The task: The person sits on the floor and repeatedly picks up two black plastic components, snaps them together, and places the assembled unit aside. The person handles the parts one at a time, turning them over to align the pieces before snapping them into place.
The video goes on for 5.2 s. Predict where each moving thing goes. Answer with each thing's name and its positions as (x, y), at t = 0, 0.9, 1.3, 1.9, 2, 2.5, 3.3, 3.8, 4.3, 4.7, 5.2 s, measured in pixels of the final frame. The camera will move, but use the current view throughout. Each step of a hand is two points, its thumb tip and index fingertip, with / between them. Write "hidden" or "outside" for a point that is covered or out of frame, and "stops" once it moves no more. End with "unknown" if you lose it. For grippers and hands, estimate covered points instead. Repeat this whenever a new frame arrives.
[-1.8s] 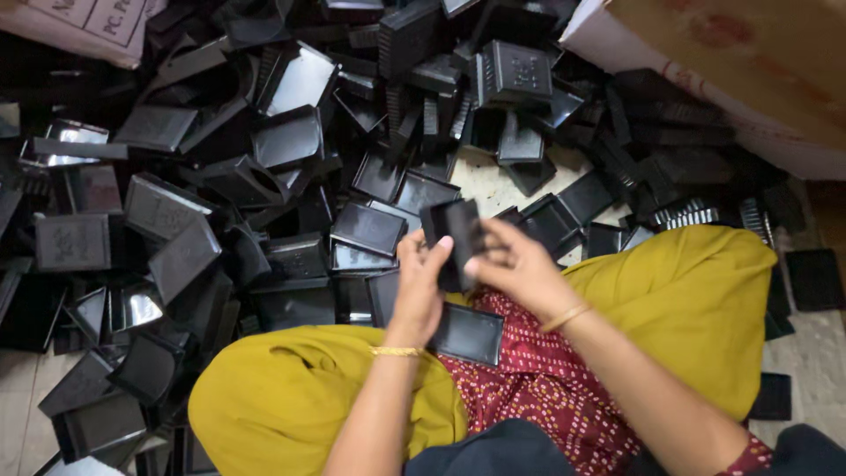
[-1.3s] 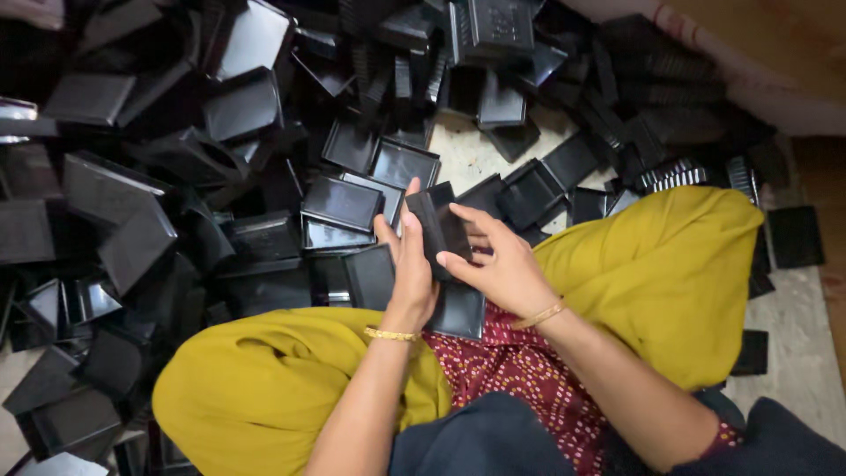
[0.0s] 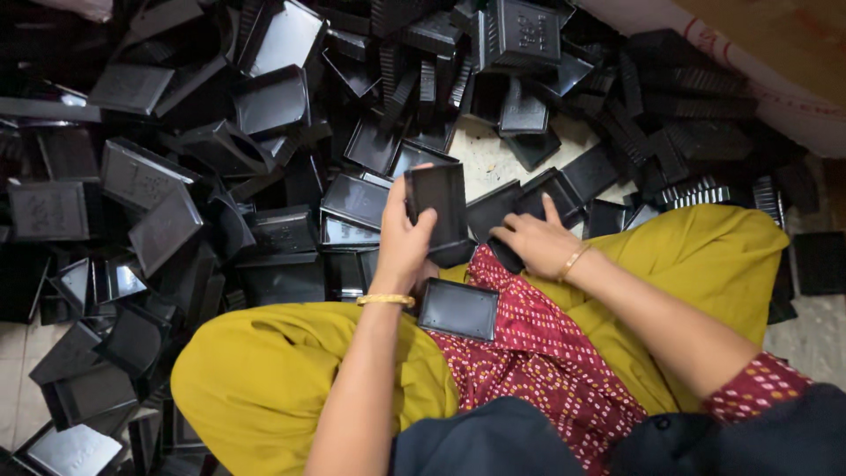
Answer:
black plastic tray half: (438, 206) (442, 228) (444, 234) (448, 235) (450, 234) (469, 245) hidden hidden hidden hidden hidden
black ribbed plastic cover: (506, 253) (472, 201) (467, 227) (471, 225) (468, 229) (464, 260) hidden hidden hidden hidden hidden
black plastic tray half: (459, 309) (459, 309) (459, 309) (459, 309) (459, 309) (459, 309) (464, 254) (417, 222) (431, 220) (431, 224) (443, 231)
black ribbed plastic cover: (493, 209) (493, 209) (493, 209) (493, 209) (493, 209) (493, 209) (493, 209) (453, 223) (463, 219) (453, 216) (455, 226)
left hand: (434, 212)/(424, 165) (409, 197)/(435, 183) (402, 194)/(433, 177) (411, 202)/(442, 184) (411, 201)/(441, 182) (434, 189)/(435, 211) (453, 233)/(459, 200) (405, 198)/(413, 171) (430, 207)/(422, 195) (399, 183)/(422, 173) (425, 191)/(454, 177)
right hand: (529, 251)/(498, 225) (461, 265)/(474, 195) (462, 283)/(474, 227) (472, 274)/(485, 227) (472, 275)/(482, 230) (492, 271)/(481, 248) (550, 201)/(485, 159) (457, 265)/(483, 241) (459, 265)/(479, 200) (461, 251)/(469, 193) (467, 256)/(464, 210)

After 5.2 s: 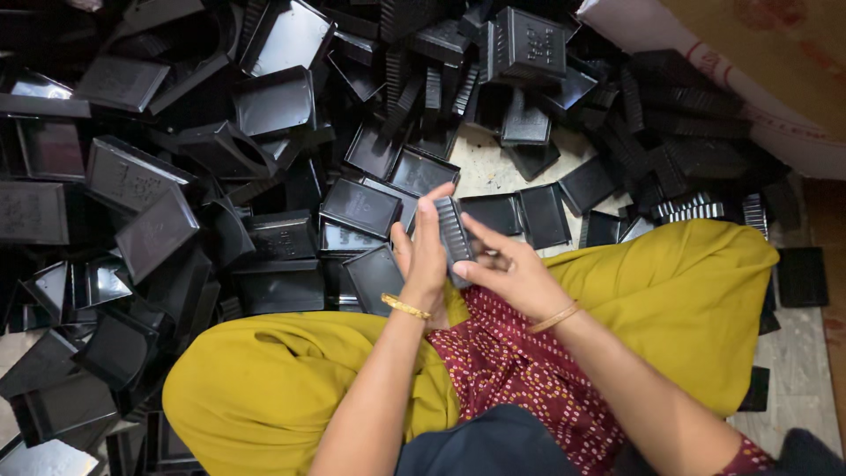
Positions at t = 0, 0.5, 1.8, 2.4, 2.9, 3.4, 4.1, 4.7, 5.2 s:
black plastic tray half: (446, 241) (461, 233) hidden hidden hidden hidden hidden hidden hidden
black plastic tray half: hidden hidden (454, 244) (466, 253) (465, 251) (467, 262) hidden hidden hidden
black ribbed plastic cover: hidden hidden (494, 235) (479, 250) (480, 249) (462, 277) hidden hidden hidden
black plastic tray half: (422, 173) (422, 173) (422, 173) (422, 173) (422, 173) (422, 173) (440, 185) (442, 236) (450, 236)
black ribbed plastic cover: (492, 214) (492, 214) (492, 214) (492, 214) (492, 214) (492, 214) (492, 214) (481, 198) (481, 225)
left hand: (424, 199)/(452, 185) (407, 183)/(418, 202) (419, 202)/(442, 199) (443, 214)/(469, 202) (442, 216)/(468, 203) (433, 203)/(444, 219) (435, 214)/(436, 200) (412, 197)/(439, 187) (427, 201)/(452, 184)
right hand: (465, 265)/(461, 217) (482, 258)/(515, 247) (487, 248)/(512, 191) (476, 267)/(492, 219) (479, 264)/(493, 219) (477, 285)/(462, 275) (506, 187)/(507, 153) (473, 246)/(480, 224) (467, 276)/(480, 227)

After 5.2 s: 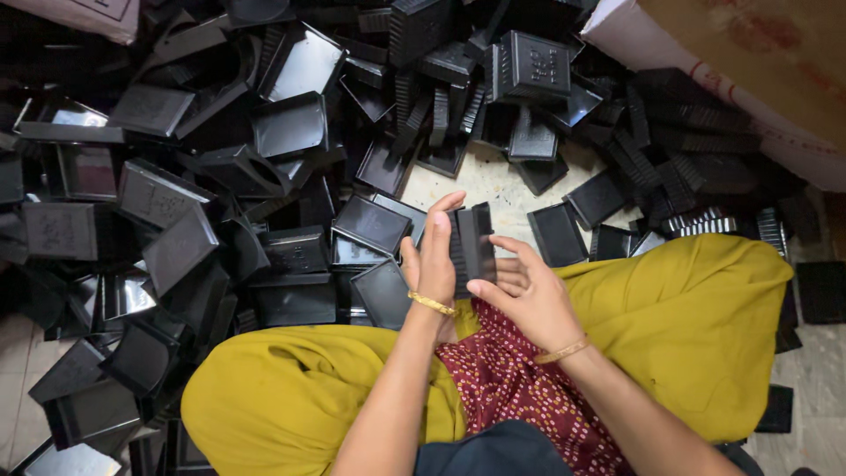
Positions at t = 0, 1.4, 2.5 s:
black plastic tray half: (370, 225) (391, 224) (389, 221)
large open cardboard box: (747, 77) (747, 77) (815, 65)
left hand: (436, 215)/(461, 198) (392, 221)/(361, 188) (322, 185)/(326, 173)
right hand: (476, 289)/(489, 241) (655, 173)/(706, 138) (828, 202)/outside

